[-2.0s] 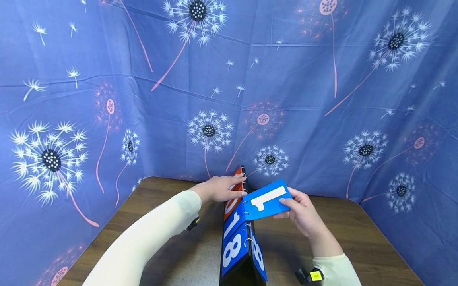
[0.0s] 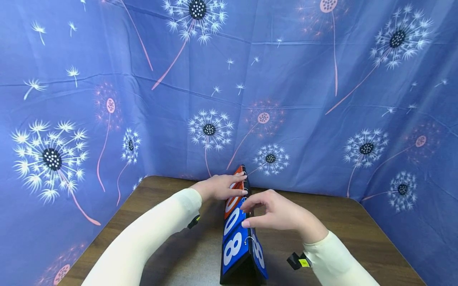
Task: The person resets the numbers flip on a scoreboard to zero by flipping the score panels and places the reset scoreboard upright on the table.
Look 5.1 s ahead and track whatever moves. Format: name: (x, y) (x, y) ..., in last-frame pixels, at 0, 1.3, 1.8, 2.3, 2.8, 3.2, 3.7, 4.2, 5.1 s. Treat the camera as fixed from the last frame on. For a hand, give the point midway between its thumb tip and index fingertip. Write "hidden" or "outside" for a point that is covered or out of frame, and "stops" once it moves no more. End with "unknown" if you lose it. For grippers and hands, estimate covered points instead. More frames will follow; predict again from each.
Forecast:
blue 8/7 score card: (258, 253) (261, 250) (271, 242) (280, 230) (262, 218) (230, 213) (214, 243) (223, 262) (233, 250)
right hand: (245, 220) (261, 254) (274, 247) (294, 227) (274, 204) (231, 219) (215, 251) (226, 269) (230, 255)

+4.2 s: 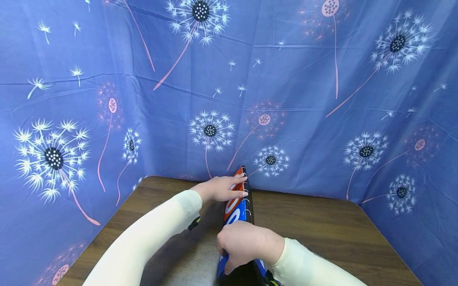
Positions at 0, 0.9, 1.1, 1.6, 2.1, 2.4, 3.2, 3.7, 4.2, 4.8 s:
blue 8/7 score card: (223, 263) (234, 251) stops
blue 7/6 score card: (264, 262) (264, 262) (264, 262) (260, 254) (260, 253) (262, 253) (270, 253) (279, 241) (274, 225) (225, 225)
right hand: (227, 270) (231, 256) (255, 240) (261, 251) (259, 252) (261, 253) (273, 254) (303, 237) (289, 216) (234, 235)

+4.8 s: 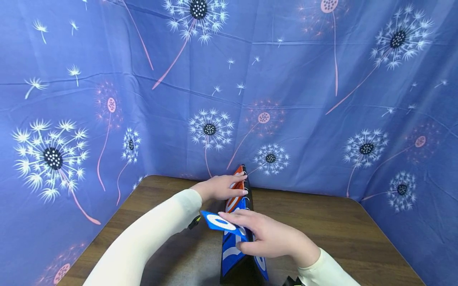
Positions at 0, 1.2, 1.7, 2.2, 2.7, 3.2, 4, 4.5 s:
blue 7/6 score card: (224, 223) (234, 251) stops
blue 6/5 score card: (260, 264) (260, 264) (260, 254) (261, 252) (263, 250) (276, 247) (274, 224) (221, 231)
right hand: (234, 234) (253, 241) (260, 252) (263, 254) (268, 255) (285, 249) (292, 209) (241, 240)

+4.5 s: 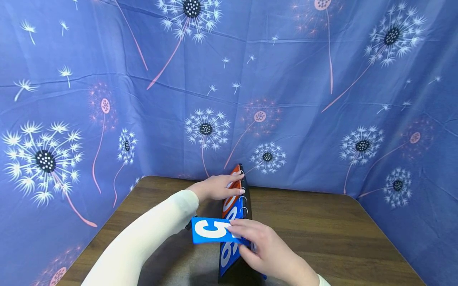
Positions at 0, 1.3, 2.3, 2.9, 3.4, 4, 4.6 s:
blue 6/5 score card: (217, 230) (231, 250) (231, 250) (231, 250) (231, 250) (231, 250) hidden
blue 5/4 score card: hidden (256, 253) (256, 249) (270, 248) (275, 228) (253, 218) (228, 251)
right hand: (238, 240) (257, 247) (261, 253) (271, 246) (293, 207) (251, 216) (234, 256)

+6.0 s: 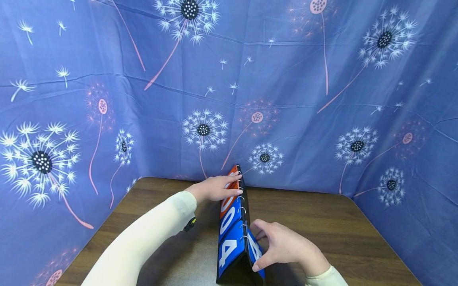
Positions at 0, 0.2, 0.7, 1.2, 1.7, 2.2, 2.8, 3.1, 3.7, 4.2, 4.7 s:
blue 4/3 score card: (255, 251) (259, 250) (265, 246) (273, 240) (270, 223) (258, 217) (223, 253) (229, 253) stops
blue 3/2 score card: hidden hidden (257, 262) (257, 262) (257, 262) (257, 262) (257, 262) (257, 262) (257, 262) (254, 251) (255, 252)
right hand: (256, 250) (258, 250) (267, 248) (283, 227) (295, 203) (257, 214) (235, 247) (235, 256) (247, 239) (254, 245) (255, 252)

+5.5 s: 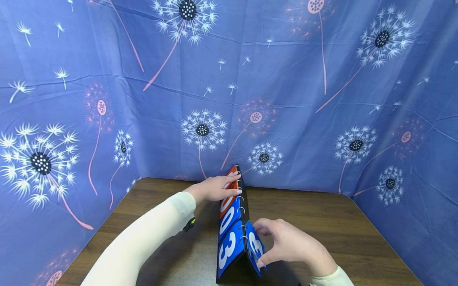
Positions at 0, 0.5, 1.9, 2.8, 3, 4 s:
blue 3/2 score card: (255, 248) (272, 246) (244, 221) (220, 248) (226, 252) (229, 250)
right hand: (259, 249) (272, 238) (246, 223) (235, 249) (236, 253) (253, 251)

